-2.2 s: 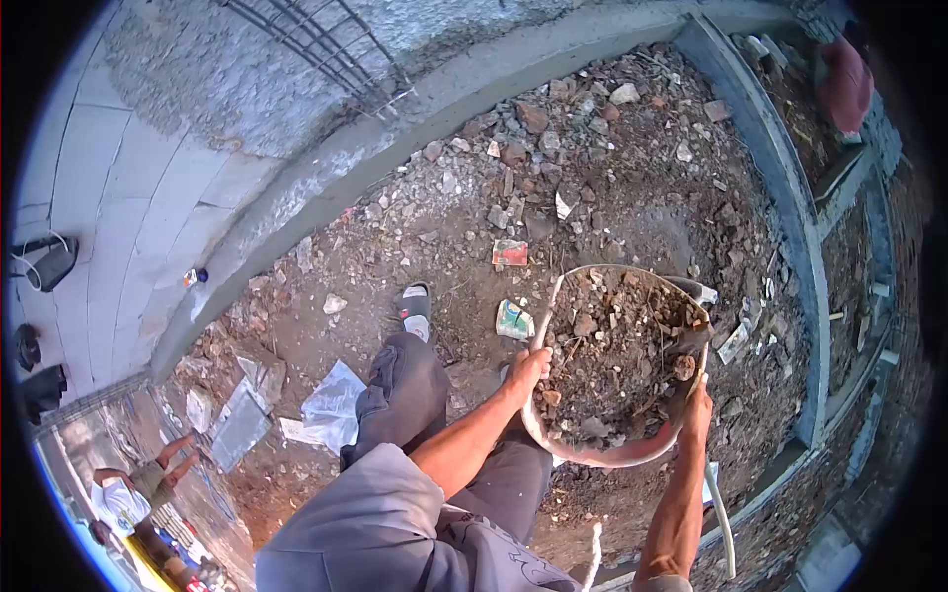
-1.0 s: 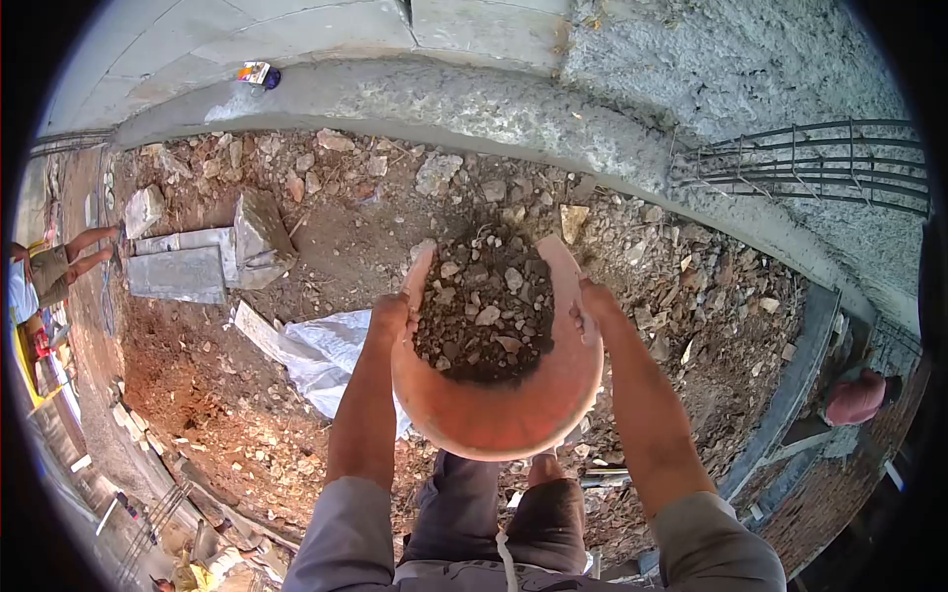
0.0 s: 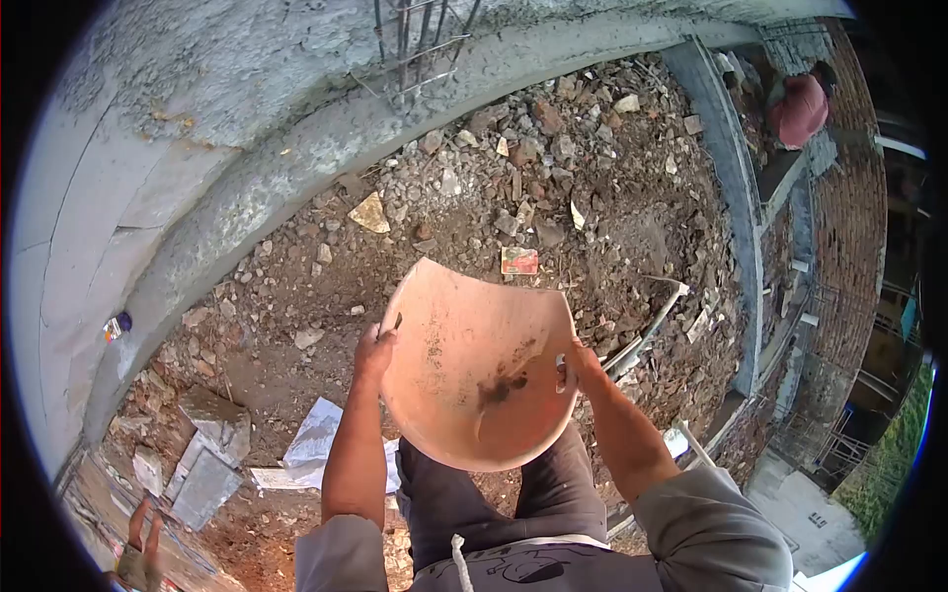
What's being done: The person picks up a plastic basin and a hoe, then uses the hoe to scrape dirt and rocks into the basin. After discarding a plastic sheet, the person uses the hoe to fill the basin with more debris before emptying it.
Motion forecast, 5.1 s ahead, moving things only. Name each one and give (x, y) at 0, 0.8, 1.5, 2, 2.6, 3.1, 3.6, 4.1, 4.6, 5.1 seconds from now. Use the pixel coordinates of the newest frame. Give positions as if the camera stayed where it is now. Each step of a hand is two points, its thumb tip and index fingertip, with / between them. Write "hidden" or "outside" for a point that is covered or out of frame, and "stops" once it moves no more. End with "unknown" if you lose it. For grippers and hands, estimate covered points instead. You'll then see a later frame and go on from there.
pink plastic basin: (478, 370) (578, 356) (578, 338) (614, 428) (641, 407) stops
hoe with blue-grey metal handle: (652, 327) (652, 327) (652, 327) (652, 327) (634, 310) (650, 306) (660, 276) (704, 206) (703, 227) (638, 249)
left hand: (391, 333)/(390, 332) (576, 293)/(569, 283) (556, 281)/(550, 277) (619, 330)/(612, 327) (612, 342)/(604, 338) (657, 365)/(642, 347) (630, 263)/(613, 250) (683, 195)/(673, 192) (680, 225)/(671, 221) (614, 252)/(599, 242)
right hand: (572, 337)/(562, 356) (617, 382)/(610, 387) (624, 370)/(620, 372) (619, 467)/(615, 463) (648, 333)/(651, 335) (669, 309)/(666, 312) (684, 249)/(683, 253) (716, 187)/(713, 192) (719, 208)/(718, 213) (661, 229)/(660, 235)

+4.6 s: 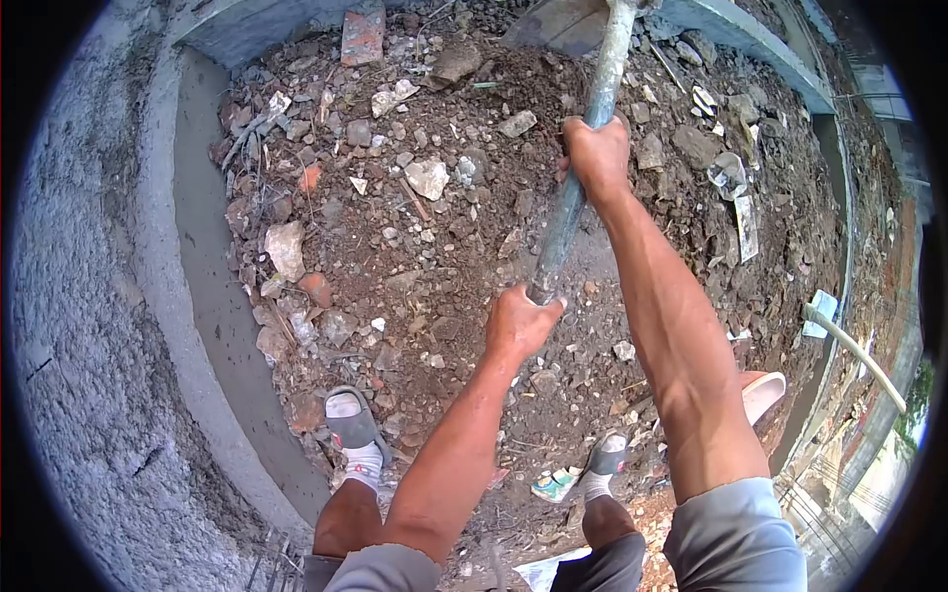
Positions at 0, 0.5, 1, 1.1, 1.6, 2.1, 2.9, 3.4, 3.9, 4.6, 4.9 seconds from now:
hoe with blue-grey metal handle: (597, 115) (566, 341) (566, 106) (524, 121) (545, 367) (595, 420) (600, 368) (544, 523) (689, 299) (548, 540) (603, 451)
left hand: (557, 302)/(539, 301) (517, 487)/(496, 478) (478, 236)/(452, 230) (449, 265)/(429, 259) (517, 514)/(500, 515) (525, 542)/(505, 535) (557, 501)/(542, 497) outside (627, 420)/(610, 421) outside (548, 560)/(530, 542)
right hand: (573, 120)/(585, 128) (536, 375)/(547, 370) (546, 87)/(546, 95) (498, 117)/(500, 125) (518, 403)/(524, 401) (553, 472)/(562, 472) (579, 391)/(585, 389) (521, 554)/(525, 553) (663, 303)/(662, 307) (523, 565)/(526, 564) (571, 488)/(573, 484)

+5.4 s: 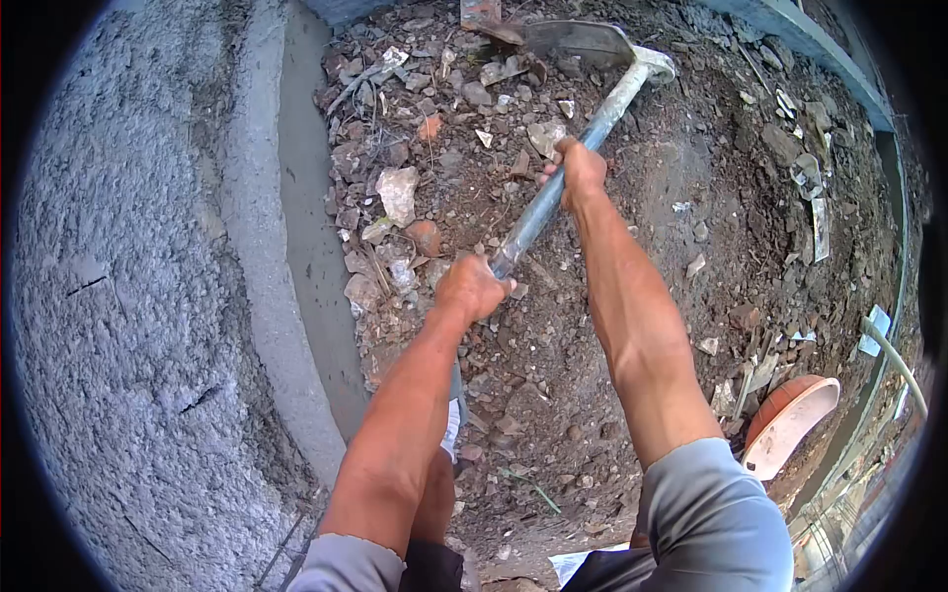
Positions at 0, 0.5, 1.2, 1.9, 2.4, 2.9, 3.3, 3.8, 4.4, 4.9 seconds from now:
hoe with blue-grey metal handle: (588, 144) (606, 382) (703, 241) (637, 493) (770, 353) (700, 456) (690, 454) (676, 478) (583, 527) (493, 556)
left hand: (514, 284)/(491, 277) (586, 525)/(574, 523) (626, 380)/(601, 374) outside (696, 472)/(679, 461) (652, 566)/(636, 569) (641, 566)/(624, 569) (633, 558)/(623, 548) (514, 561)/(517, 552) (443, 591)/(440, 586)
right hand: (557, 141)/(558, 149) (588, 429)/(593, 429) (674, 256)/(675, 261) (613, 517)/(614, 520) (749, 375)/(749, 379) (675, 472)/(672, 473) (673, 442)/(671, 446) (672, 437)/(672, 438) (606, 490)/(606, 492) (485, 552)/(486, 550)

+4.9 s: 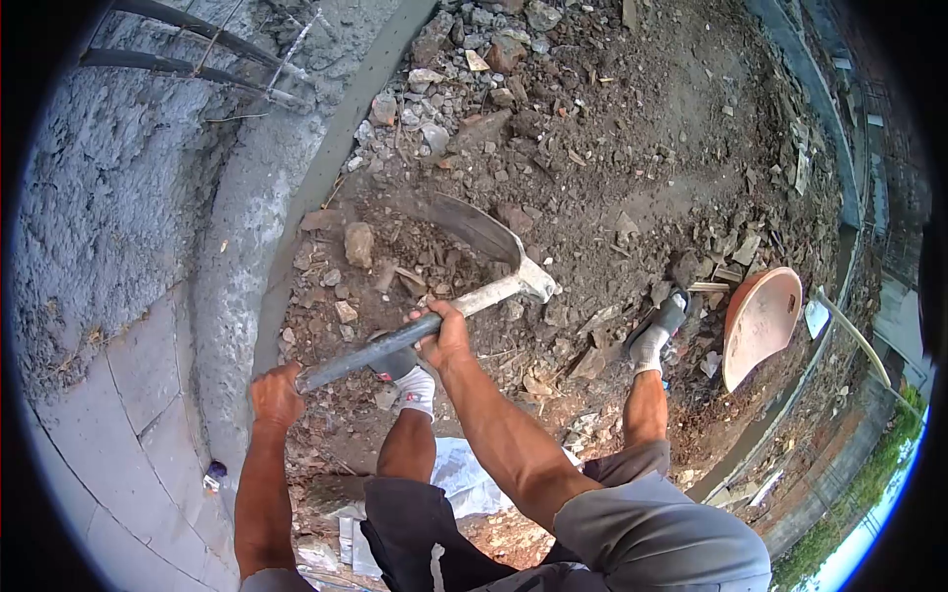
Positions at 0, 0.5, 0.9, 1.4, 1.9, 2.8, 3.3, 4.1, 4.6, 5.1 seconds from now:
hoe with blue-grey metal handle: (437, 318) (673, 215) (475, 237) (381, 300) (739, 254) (532, 376) (434, 408) (443, 407) (629, 274) (537, 415)
left hand: (298, 393)/(298, 380) (577, 213)/(579, 208) (337, 266)/(340, 256) (263, 410)/(252, 403) (713, 343)/(704, 345) (497, 491)/(483, 486) (413, 521)/(401, 507) (437, 540)/(424, 529) (622, 388)/(612, 402) (590, 515)/(586, 520)
right hand: (430, 298)/(429, 301) (700, 197)/(696, 203) (501, 210)/(497, 217) (361, 288)/(361, 290) (737, 219)/(737, 223) (526, 345)/(529, 347) (411, 409)/(415, 410) (418, 424)/(420, 425) (617, 257)/(621, 260) (529, 443)/(538, 432)

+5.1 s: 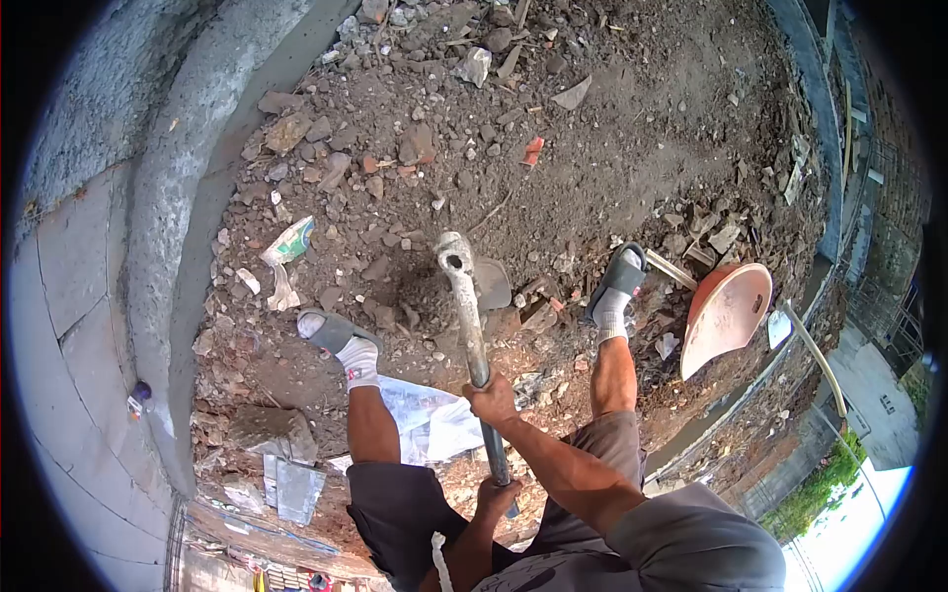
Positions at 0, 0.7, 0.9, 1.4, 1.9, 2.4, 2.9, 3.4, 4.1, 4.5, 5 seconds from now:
pink plastic basin: (726, 315) (726, 315) (726, 315) (730, 317) (727, 324) (781, 325) (789, 97) (729, 53) (725, 60) (716, 64) (730, 49)
hoe with blue-grey metal handle: (477, 358) (540, 322) (644, 204) (773, 214) (786, 194) (811, 149) (756, 37) (751, 37) (740, 44) (730, 27) (732, 42)
left hand: (523, 483)/(518, 487) (538, 467)/(516, 472) (626, 355)/(607, 361) (767, 296)/(754, 271) (788, 257)/(776, 238) (813, 192)/(807, 187) (789, 112)/(773, 107) (820, 123)/(790, 118) (812, 124)/(791, 129) (816, 102)/(793, 107) (814, 118)/(790, 123)
right hand: (464, 388)/(476, 377) (543, 364)/(544, 356) (676, 267)/(659, 252) (733, 277)/(735, 286) (732, 302)/(732, 302) (811, 343)/(809, 341) (844, 156)/(840, 150) (797, 88)/(790, 82) (796, 101)/(786, 88) (790, 105)/(777, 97) (793, 64)/(781, 54)

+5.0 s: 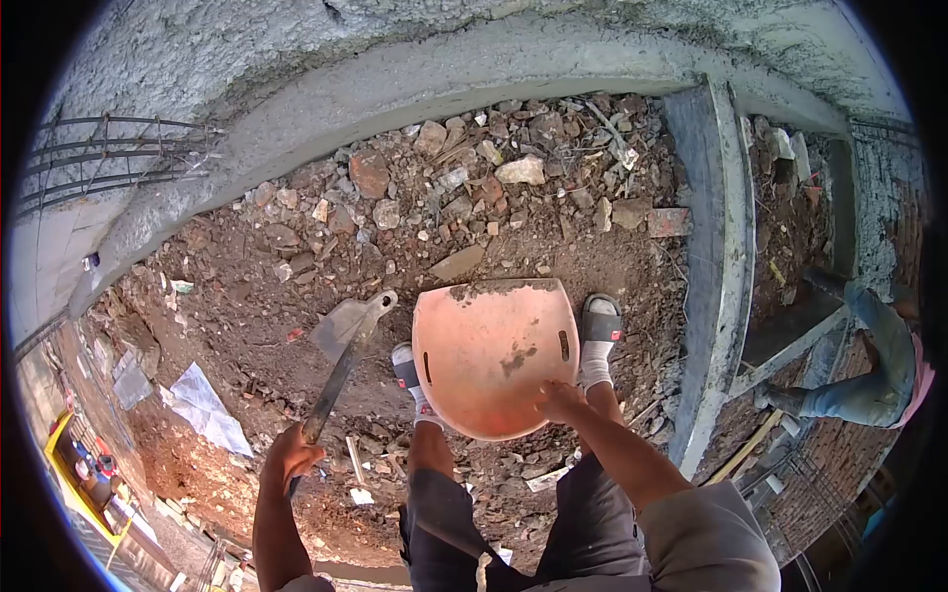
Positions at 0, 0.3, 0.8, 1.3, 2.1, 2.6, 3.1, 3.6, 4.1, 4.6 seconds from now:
hoe with blue-grey metal handle: (341, 373) (355, 388) (610, 279) (544, 182) (557, 339) (638, 189) (566, 299) (588, 301) (534, 241) (504, 371)
left hand: (324, 452)/(311, 439) (333, 517)/(305, 496) (542, 393)/(528, 373) (498, 274)/(484, 268) (457, 429)/(445, 420) (588, 271)/(572, 268) (486, 380)/(472, 370) (488, 371)/(480, 361) (474, 326)/(455, 317) (441, 464)/(426, 466)
right hand: (534, 408)/(545, 390) (472, 407)/(477, 400) (605, 262)/(606, 264) (540, 165)/(540, 168) (541, 329)/(539, 333) (636, 166)/(636, 169) (561, 281)/(560, 284) (586, 285)/(586, 289) (534, 219)/(534, 222) (493, 358)/(491, 360)

